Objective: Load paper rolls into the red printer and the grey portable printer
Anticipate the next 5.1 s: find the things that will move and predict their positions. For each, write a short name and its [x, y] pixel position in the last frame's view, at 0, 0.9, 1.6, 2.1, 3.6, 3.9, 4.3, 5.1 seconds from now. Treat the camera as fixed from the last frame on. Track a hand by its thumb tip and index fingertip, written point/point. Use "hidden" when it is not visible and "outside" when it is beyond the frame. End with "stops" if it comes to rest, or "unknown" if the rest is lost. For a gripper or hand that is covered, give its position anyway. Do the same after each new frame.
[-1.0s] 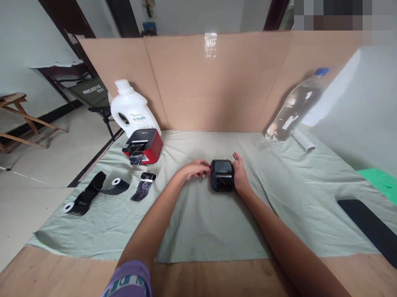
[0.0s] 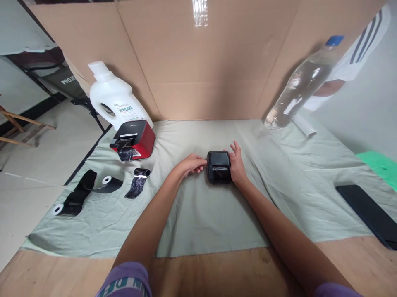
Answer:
black paper roll with white-streaked tail: [138, 181] [138, 181] [138, 181] [138, 181] [154, 159] [219, 172] stops
thin black paper roll with white core: hidden hidden [218, 160] [223, 156] [119, 213] stops
left hand: [207, 165]/[204, 167] [209, 158]/[209, 147] [213, 151]/[212, 153] [219, 157]/[224, 153] [159, 166]/[158, 158] [214, 167]/[213, 157] [215, 173]/[219, 161] [225, 178]/[227, 174]
right hand: [231, 151]/[234, 141] [231, 151]/[233, 141] [231, 151]/[232, 141] [234, 150]/[232, 142] [234, 150]/[232, 146] [224, 155]/[217, 156] [222, 157]/[217, 153] [218, 155]/[223, 140]

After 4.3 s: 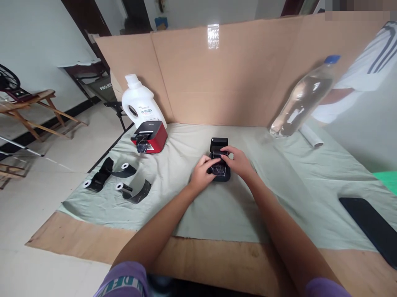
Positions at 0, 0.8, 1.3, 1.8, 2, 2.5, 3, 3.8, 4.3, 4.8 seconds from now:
grey portable printer: [220, 163] [218, 160] [217, 163] [218, 166] [218, 165] [268, 142] [310, 152] [302, 149] [292, 150] [292, 150]
red printer with black lid: [151, 136] [151, 136] [151, 136] [151, 136] [151, 136] [151, 136] [151, 136] [151, 136] [151, 136] [163, 140]
left hand: [215, 169]/[220, 159] [223, 174]/[225, 171] [223, 175]/[225, 171] [208, 157]/[209, 153] [209, 162]/[209, 154] [258, 143]/[256, 136] [299, 148]/[288, 144] [199, 162]/[204, 156] [138, 131]/[142, 132] [147, 138]/[154, 139]
right hand: [222, 156]/[218, 152] [220, 154]/[226, 142] [220, 154]/[221, 150] [221, 159]/[223, 149] [226, 166]/[224, 157] [259, 155]/[272, 136] [299, 160]/[315, 148] [293, 157]/[317, 149] [163, 150]/[171, 132] [164, 157]/[168, 133]

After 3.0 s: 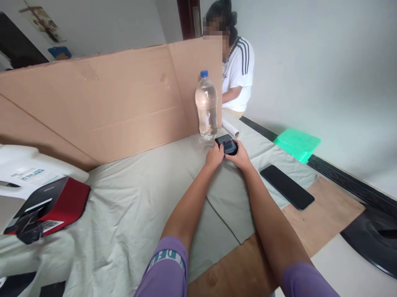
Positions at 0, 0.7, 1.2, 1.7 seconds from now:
grey portable printer: [226, 145] [222, 144] [203, 156] [203, 156]
left hand: [221, 144]/[215, 142] [119, 213]/[128, 199] [19, 211]/[29, 209] [11, 228]/[38, 216]
right hand: [224, 154]/[231, 139] [221, 153]/[233, 138] [76, 216]/[86, 185] [62, 235]/[57, 200]

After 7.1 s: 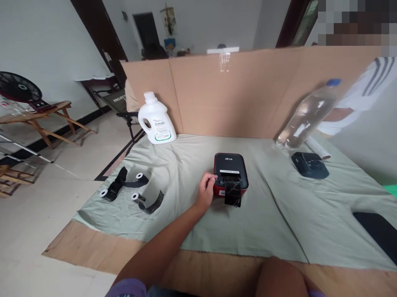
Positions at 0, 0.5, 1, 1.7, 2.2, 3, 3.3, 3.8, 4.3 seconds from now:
black paper roll with long tail: [140, 180] [140, 180] [140, 180] [140, 180] [140, 180] [140, 180] [140, 180] [140, 171] [212, 167]
black paper roll with short tail: hidden [231, 174] [231, 173] [231, 172] [214, 162] [157, 160] [154, 159] [155, 161] [157, 163]

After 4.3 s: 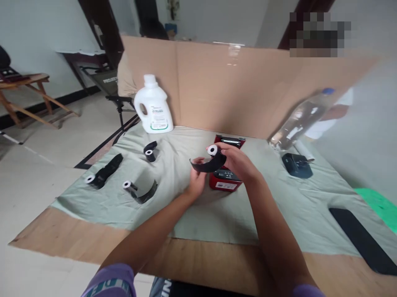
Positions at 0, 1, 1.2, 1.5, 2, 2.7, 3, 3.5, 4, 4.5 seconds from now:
black paper roll with long tail: [214, 157] [237, 151] [234, 153] [231, 156] [230, 165] [229, 165] [232, 168] hidden hidden hidden
right hand: [219, 150]/[208, 149] [241, 148]/[235, 146] [239, 148]/[233, 150] [235, 158]/[231, 155] [236, 161]/[231, 158] [237, 151]/[237, 157] [246, 138]/[241, 143] [241, 165]/[240, 153] [243, 163]/[239, 154] [245, 162]/[239, 154]

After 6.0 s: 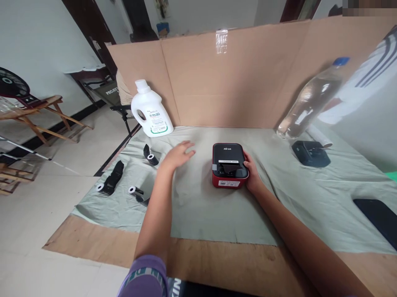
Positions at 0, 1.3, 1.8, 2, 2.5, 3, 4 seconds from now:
grey portable printer: [311, 153] [311, 153] [311, 153] [311, 153] [311, 153] [311, 153] [283, 149]
red printer with black lid: [229, 165] [230, 165] [224, 164] [196, 153] [154, 140] stops
black paper roll with short tail: [151, 157] [147, 176] stops
left hand: [193, 152]/[194, 144] [149, 170]/[148, 167] [216, 160]/[216, 168] [193, 146]/[189, 158] [148, 135]/[149, 141] unknown
right hand: [243, 162]/[240, 150] [242, 161]/[239, 150] [228, 184]/[236, 160] [202, 169]/[208, 147] [155, 151]/[165, 134] [175, 147]/[173, 142] [273, 154]/[310, 138]

